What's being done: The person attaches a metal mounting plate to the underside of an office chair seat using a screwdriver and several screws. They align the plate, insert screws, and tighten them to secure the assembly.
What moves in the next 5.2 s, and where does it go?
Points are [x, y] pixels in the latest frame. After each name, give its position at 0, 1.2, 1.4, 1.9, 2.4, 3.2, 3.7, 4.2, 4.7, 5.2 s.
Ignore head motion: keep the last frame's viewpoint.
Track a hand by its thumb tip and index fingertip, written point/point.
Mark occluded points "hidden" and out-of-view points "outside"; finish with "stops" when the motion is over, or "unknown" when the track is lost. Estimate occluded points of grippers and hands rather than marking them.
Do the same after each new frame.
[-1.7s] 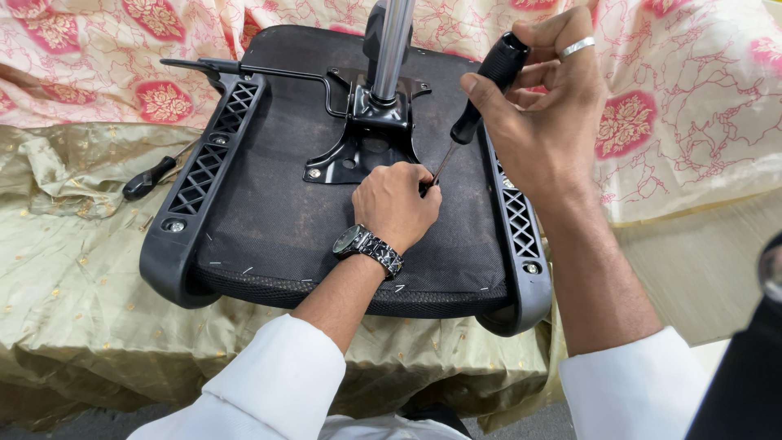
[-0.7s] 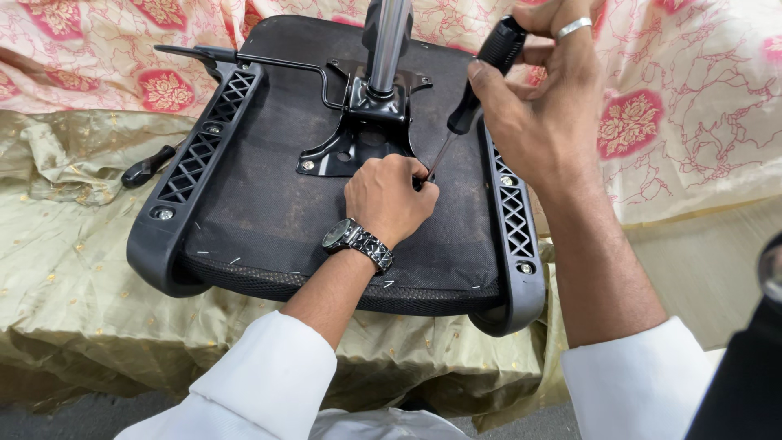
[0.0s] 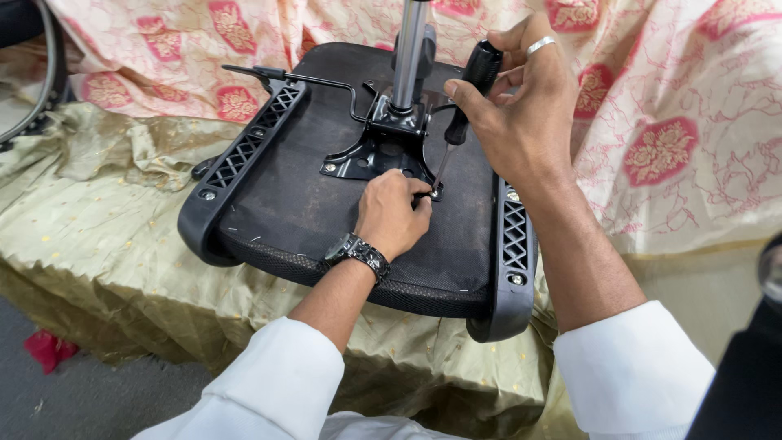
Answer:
long black-handled screwdriver: [462, 116] [474, 120] [470, 120] [459, 123] [434, 101] [273, 117] [307, 148] [309, 167] [315, 181] [313, 184]
left hand: [426, 200]/[425, 190] [431, 199]/[428, 189] [432, 199]/[427, 187] [431, 201]/[428, 189] [335, 156]/[338, 150] [201, 127]/[217, 147] [207, 154]/[216, 166] [214, 194]/[218, 189] [232, 201]/[238, 194] [239, 194]/[247, 192]
right hand: [456, 86]/[498, 47] [475, 81]/[515, 42] [471, 85]/[506, 45] [460, 78]/[496, 43] [454, 69]/[469, 26] [275, 80]/[294, 81] [302, 85]/[322, 110] [290, 117]/[302, 132] [290, 119]/[337, 136] [290, 120]/[352, 130]

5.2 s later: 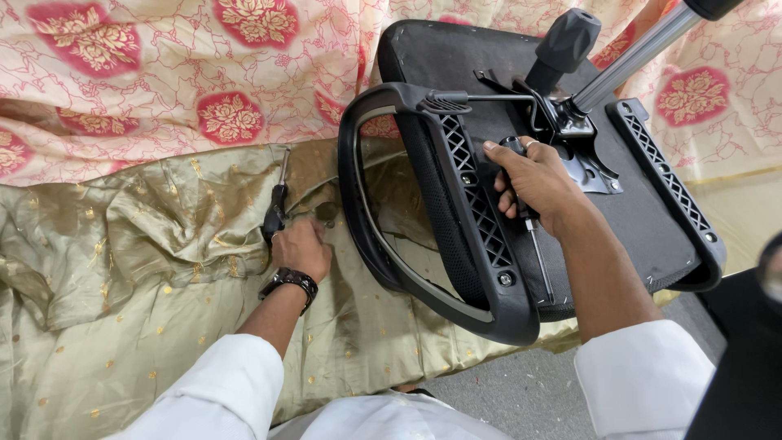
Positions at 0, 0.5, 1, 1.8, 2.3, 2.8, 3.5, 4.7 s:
long black-handled screwdriver: [527, 211] [527, 207] [597, 243] [673, 247] [659, 200] [664, 172] [632, 78] [612, 87]
small metal screw: hidden hidden hidden [600, 208] [614, 156] [620, 124] hidden hidden
left hand: [319, 240]/[323, 234] [333, 209]/[345, 206] [399, 114]/[389, 107] [603, 195]/[597, 178] [614, 147]/[616, 131] [614, 122]/[601, 119] [503, 32]/[497, 27] [470, 36]/[465, 30]
right hand: [489, 148]/[526, 139] [497, 145]/[527, 136] [580, 185]/[557, 176] [638, 215]/[613, 207] [625, 154]/[613, 153] [628, 126]/[613, 121] [658, 41]/[655, 28] [639, 48]/[637, 48]

